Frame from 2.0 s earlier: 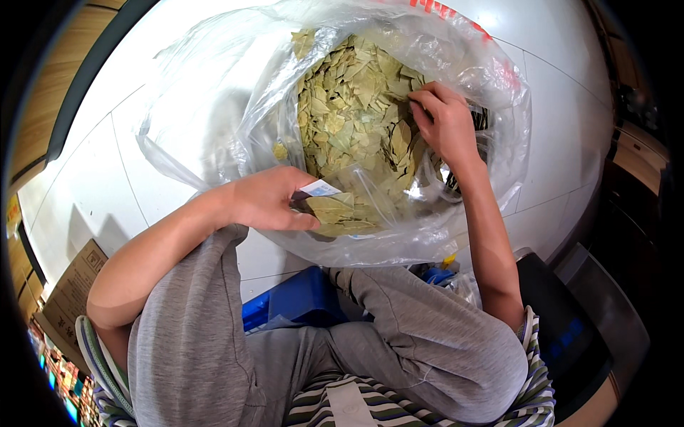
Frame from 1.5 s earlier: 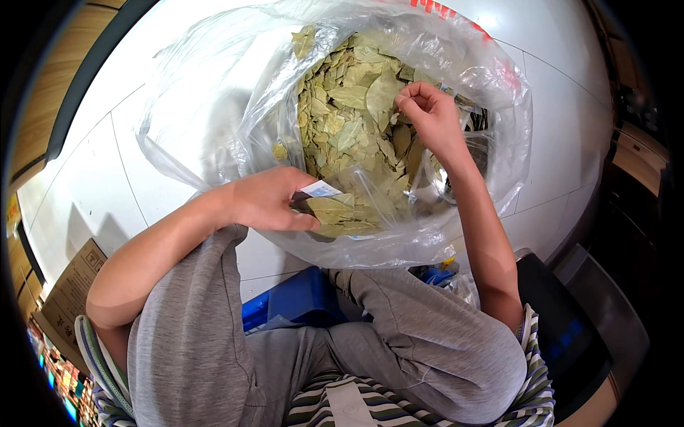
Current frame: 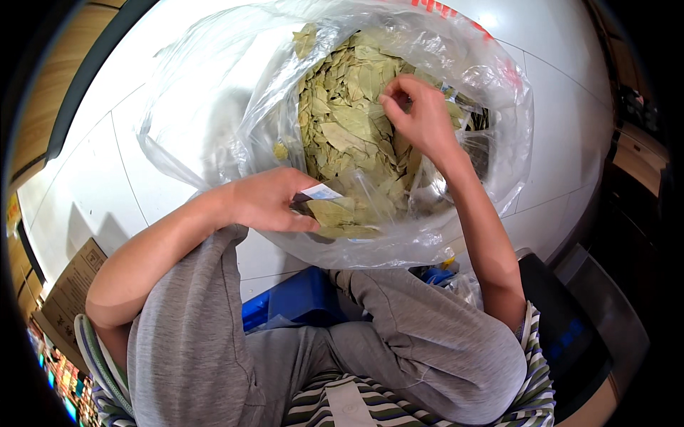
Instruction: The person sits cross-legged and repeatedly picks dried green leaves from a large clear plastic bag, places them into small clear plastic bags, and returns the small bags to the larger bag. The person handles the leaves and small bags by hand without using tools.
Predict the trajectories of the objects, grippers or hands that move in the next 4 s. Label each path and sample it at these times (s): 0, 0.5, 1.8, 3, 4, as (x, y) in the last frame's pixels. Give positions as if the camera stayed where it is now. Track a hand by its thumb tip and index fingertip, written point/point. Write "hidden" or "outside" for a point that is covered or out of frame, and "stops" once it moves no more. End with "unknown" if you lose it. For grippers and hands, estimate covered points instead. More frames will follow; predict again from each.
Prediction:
small clear zip bag of leaves with white label: (348, 208) (349, 210) (347, 215) (346, 183) (345, 183)
narrow pale green bay leaf: hidden (363, 108) (373, 111) (413, 149) (371, 168)
left hand: (313, 229)/(331, 211) (313, 233)/(333, 212) (312, 236)/(334, 214) (320, 212)/(327, 193) (317, 209)/(330, 188)
right hand: (380, 106)/(388, 99) (396, 94)/(402, 92) (385, 113)/(391, 113) (434, 143)/(431, 137) (389, 160)/(391, 149)

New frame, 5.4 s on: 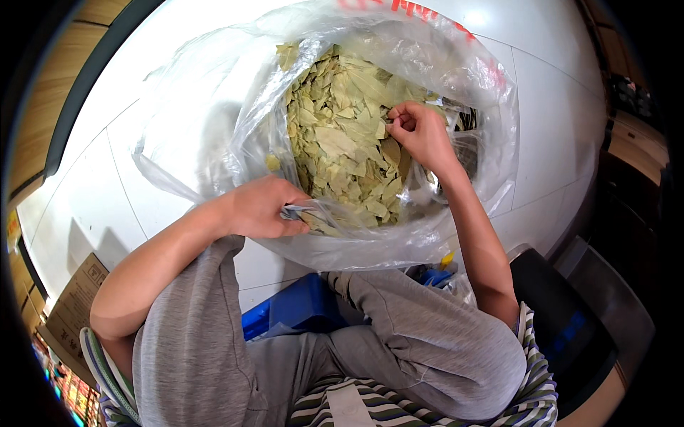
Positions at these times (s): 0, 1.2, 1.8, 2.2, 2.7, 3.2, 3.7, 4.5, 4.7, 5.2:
small clear zip bag of leaves with white label: (323, 217) (302, 124) (294, 118) (291, 115) (288, 118) (295, 119) (295, 118) (298, 122) (304, 126) (331, 174)
narrow pale green bay leaf: hidden (310, 100) (300, 92) (295, 87) (292, 90) (300, 93) (301, 93) (305, 99) (313, 105) hidden
broad green bay leaf: hidden hidden hidden hidden hidden hidden (367, 141) (362, 159) (370, 168) (414, 125)
left hand: (301, 231)/(309, 218) (292, 133)/(297, 130) (288, 124)/(289, 126) (284, 121)/(287, 122) (280, 125)/(288, 123) (289, 124)/(293, 127) (286, 126)/(292, 127) (290, 129)/(295, 131) (294, 138)/(297, 138) (311, 198)/(310, 186)
right hand: (391, 127)/(396, 113) (360, 140)/(370, 111) (371, 123)/(378, 116) (381, 118)/(383, 123) (379, 124)/(376, 126) (370, 140)/(372, 148) (365, 152)/(361, 146) (376, 150)/(369, 120) (384, 156)/(379, 117) (434, 116)/(439, 80)

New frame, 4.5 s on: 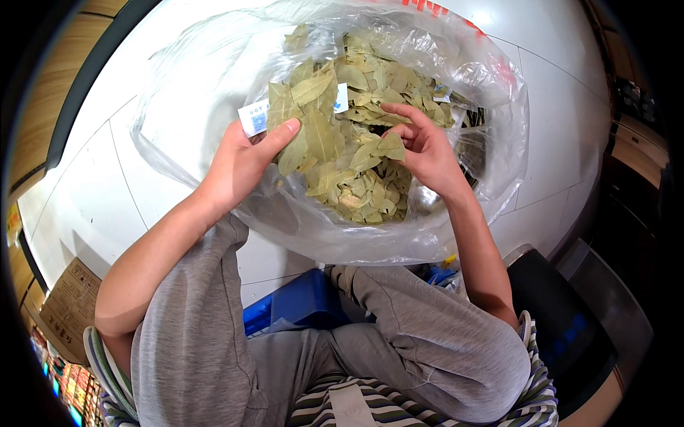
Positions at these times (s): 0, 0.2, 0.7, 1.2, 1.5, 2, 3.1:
small clear zip bag of leaves with white label: (303, 113) (309, 118) (338, 170) (341, 182) (340, 179) (336, 177) (315, 124)
broad green bay leaf: (371, 154) (379, 164) (432, 122) (395, 144) (362, 157) (331, 171) (301, 116)
left hand: (295, 121)/(300, 123) (298, 131)/(302, 130) (316, 196)/(315, 182) (318, 211)/(326, 193) (318, 207)/(325, 187) (322, 196)/(331, 171) (299, 131)/(304, 130)
right hand: (386, 145)/(379, 113) (395, 152)/(390, 110) (454, 114)/(461, 75) (421, 131)/(421, 92) (392, 140)/(392, 117) (365, 164)/(363, 107) (421, 103)/(425, 136)

